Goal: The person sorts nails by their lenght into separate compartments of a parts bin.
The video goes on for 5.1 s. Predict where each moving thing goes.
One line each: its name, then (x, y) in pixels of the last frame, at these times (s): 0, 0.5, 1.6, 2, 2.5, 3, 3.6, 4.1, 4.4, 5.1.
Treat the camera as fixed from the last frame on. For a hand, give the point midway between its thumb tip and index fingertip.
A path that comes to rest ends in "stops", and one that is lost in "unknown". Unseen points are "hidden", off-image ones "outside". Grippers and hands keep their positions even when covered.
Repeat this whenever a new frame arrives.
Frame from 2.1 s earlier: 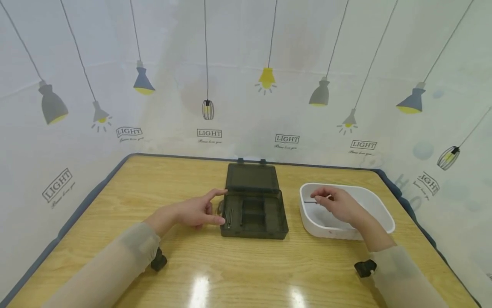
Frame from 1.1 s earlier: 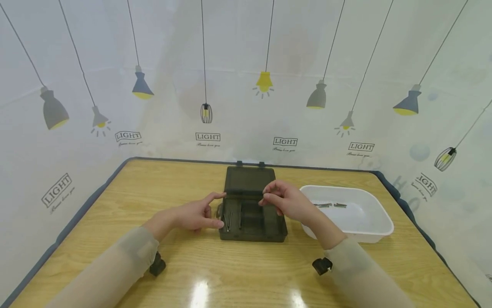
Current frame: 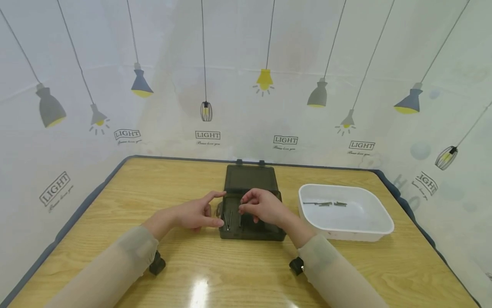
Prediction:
long silver nail: (239, 211) (233, 219) stops
long silver nail: (324, 204) (324, 204) (324, 204) (325, 204) (324, 207) (324, 207) (323, 207) (325, 207) (325, 205) (310, 194)
right hand: (242, 203) (241, 205) (319, 201) (319, 204) (319, 206) (319, 207) (319, 207) (320, 207) (319, 206) (307, 190)

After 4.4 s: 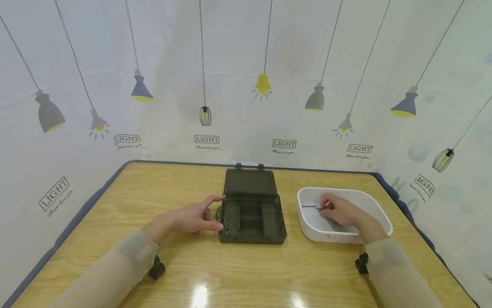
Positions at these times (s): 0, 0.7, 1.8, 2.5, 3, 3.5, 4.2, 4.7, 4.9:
long silver nail: (324, 208) (309, 196) (250, 207) (237, 218) (237, 221) stops
right hand: (318, 208) (306, 193) (252, 201) (238, 209) (238, 210) (269, 198) (307, 203) (304, 208) (304, 208)

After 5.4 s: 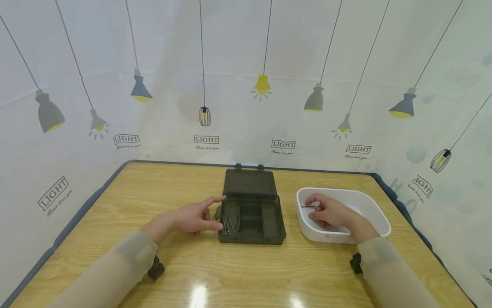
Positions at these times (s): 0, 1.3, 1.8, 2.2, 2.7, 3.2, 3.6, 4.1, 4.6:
long silver nail: (308, 206) (310, 208) (311, 200) (297, 195) (268, 197) (244, 205) (238, 212) (236, 214) (231, 217)
right hand: (304, 208) (307, 208) (307, 197) (295, 193) (268, 195) (245, 201) (240, 204) (238, 206) (246, 204)

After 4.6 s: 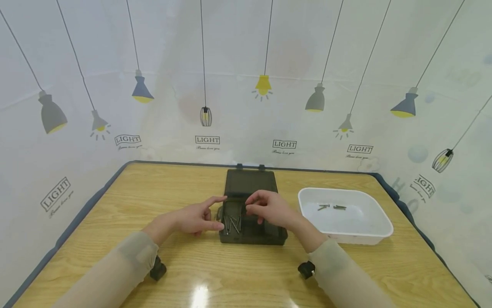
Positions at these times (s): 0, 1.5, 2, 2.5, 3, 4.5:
short silver nail: (339, 208) (339, 208) (332, 210) (331, 211) (332, 210) (302, 200)
right hand: (248, 204) (336, 208) (329, 209) (329, 209) (329, 209) (300, 198)

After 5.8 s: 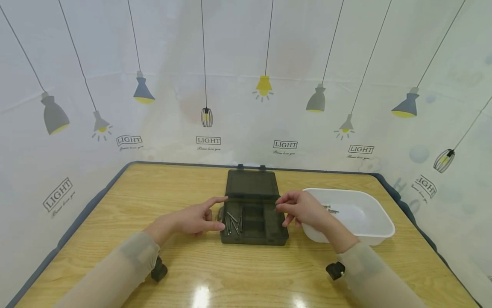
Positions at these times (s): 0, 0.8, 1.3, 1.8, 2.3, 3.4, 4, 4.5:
short silver nail: (278, 210) (279, 225) stops
short silver nail: (334, 210) (334, 210) (334, 210) (334, 210) (334, 210) (338, 210) (336, 207) (328, 203)
right hand: (276, 203) (290, 200) (315, 200) (330, 208) (329, 210) (330, 212) (329, 208) (323, 204)

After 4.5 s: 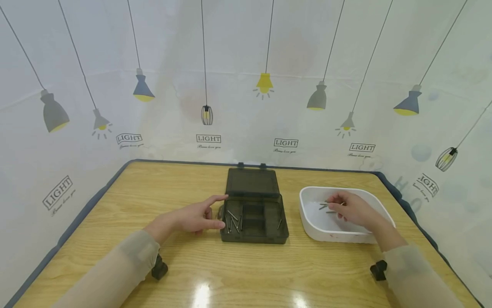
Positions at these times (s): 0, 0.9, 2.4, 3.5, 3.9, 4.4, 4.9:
short silver nail: (328, 202) (304, 198) (280, 203) (268, 223) stops
right hand: (324, 203) (301, 198) (280, 202) (289, 199) (308, 197) (326, 206) (329, 212)

